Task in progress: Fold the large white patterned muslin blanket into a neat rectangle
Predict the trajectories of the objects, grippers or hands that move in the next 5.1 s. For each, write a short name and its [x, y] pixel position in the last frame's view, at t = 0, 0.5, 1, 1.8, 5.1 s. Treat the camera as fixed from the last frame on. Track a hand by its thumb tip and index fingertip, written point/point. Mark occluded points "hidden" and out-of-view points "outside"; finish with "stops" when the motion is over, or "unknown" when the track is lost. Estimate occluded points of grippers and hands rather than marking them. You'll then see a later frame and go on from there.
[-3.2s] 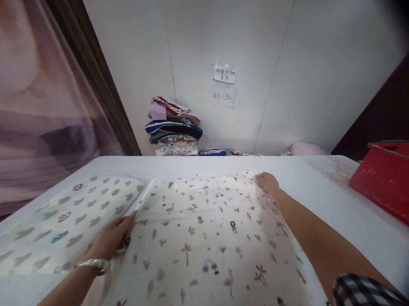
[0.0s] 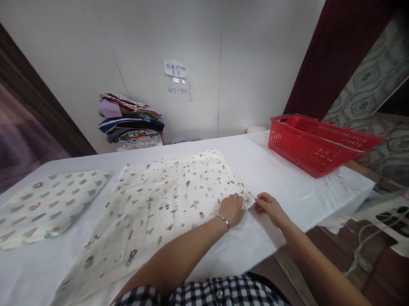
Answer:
left hand: [243, 211]/[242, 204] [247, 200]/[248, 202] [248, 204]/[251, 201] [130, 266]/[147, 238] outside/[79, 294]
right hand: [255, 199]/[257, 200] [255, 198]/[255, 192] [255, 201]/[250, 192] [255, 198]/[256, 198] [256, 195]/[254, 196]

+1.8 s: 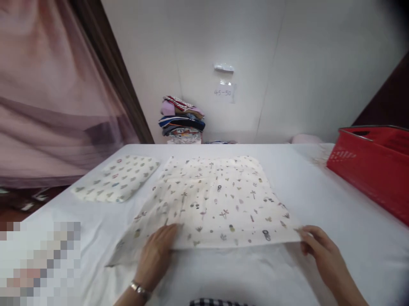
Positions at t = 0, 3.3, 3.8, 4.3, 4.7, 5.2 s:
large white patterned muslin blanket: [204, 197] [196, 197] [202, 201] stops
left hand: [162, 249]/[178, 229] [110, 273]/[127, 253] [100, 283]/[121, 258] [129, 227]/[128, 221] [165, 202]/[164, 190] [181, 175]/[179, 168]

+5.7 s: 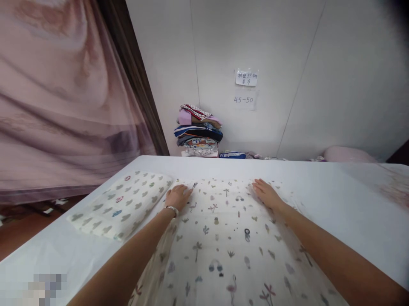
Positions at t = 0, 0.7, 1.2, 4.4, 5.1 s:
large white patterned muslin blanket: [224, 242] [224, 241] [224, 241] [261, 238] [261, 238]
left hand: [191, 190]/[189, 188] [196, 185]/[199, 185] [195, 184]/[197, 181] unknown
right hand: [254, 188]/[251, 185] [256, 191]/[252, 190] [261, 184]/[258, 183] outside outside

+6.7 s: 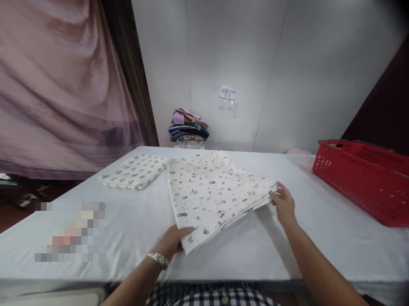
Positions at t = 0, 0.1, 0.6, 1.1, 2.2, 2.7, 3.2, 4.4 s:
left hand: [196, 229]/[195, 227] [195, 232]/[194, 231] [193, 236]/[188, 240] [247, 206]/[241, 208] [253, 195]/[254, 195] [261, 198]/[259, 199] [260, 200]/[261, 198] [263, 202]/[266, 200]
right hand: [269, 193]/[276, 185] [269, 199]/[277, 192] [277, 195]/[286, 188] [282, 201]/[284, 195] [272, 202]/[273, 196] [272, 202]/[272, 203] [272, 198]/[273, 194] [274, 198]/[277, 192]

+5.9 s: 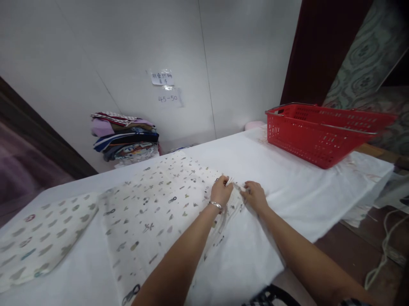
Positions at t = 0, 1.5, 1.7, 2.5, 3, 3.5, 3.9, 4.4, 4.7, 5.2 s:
left hand: [230, 185]/[230, 185] [240, 187]/[241, 186] [242, 189]/[243, 187] [239, 186]/[238, 187] [241, 187]/[239, 184] [241, 187]/[240, 184] [239, 186]/[242, 185] [243, 186]/[244, 179] [243, 189]/[243, 179] [218, 232]/[219, 220]
right hand: [243, 191]/[243, 189] [247, 185]/[250, 186] [248, 182]/[249, 184] [246, 185]/[247, 182] [245, 188]/[245, 181] [244, 189]/[244, 181] [245, 186]/[247, 177] [247, 184]/[249, 176] [246, 185]/[248, 175] [247, 186]/[247, 180]

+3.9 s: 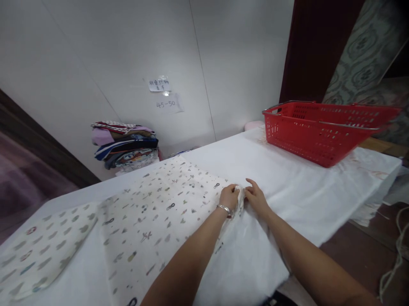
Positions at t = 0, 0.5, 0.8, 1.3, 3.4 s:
large white patterned muslin blanket: [165, 215] [165, 214] [165, 214] [167, 219] [172, 223]
left hand: [237, 190]/[240, 188] [241, 190]/[242, 182] [241, 193]/[241, 182] [216, 240]/[217, 226] outside
right hand: [243, 189]/[245, 180] [245, 188]/[247, 179] [243, 188]/[247, 178] [245, 189]/[246, 183] [249, 193]/[248, 193]

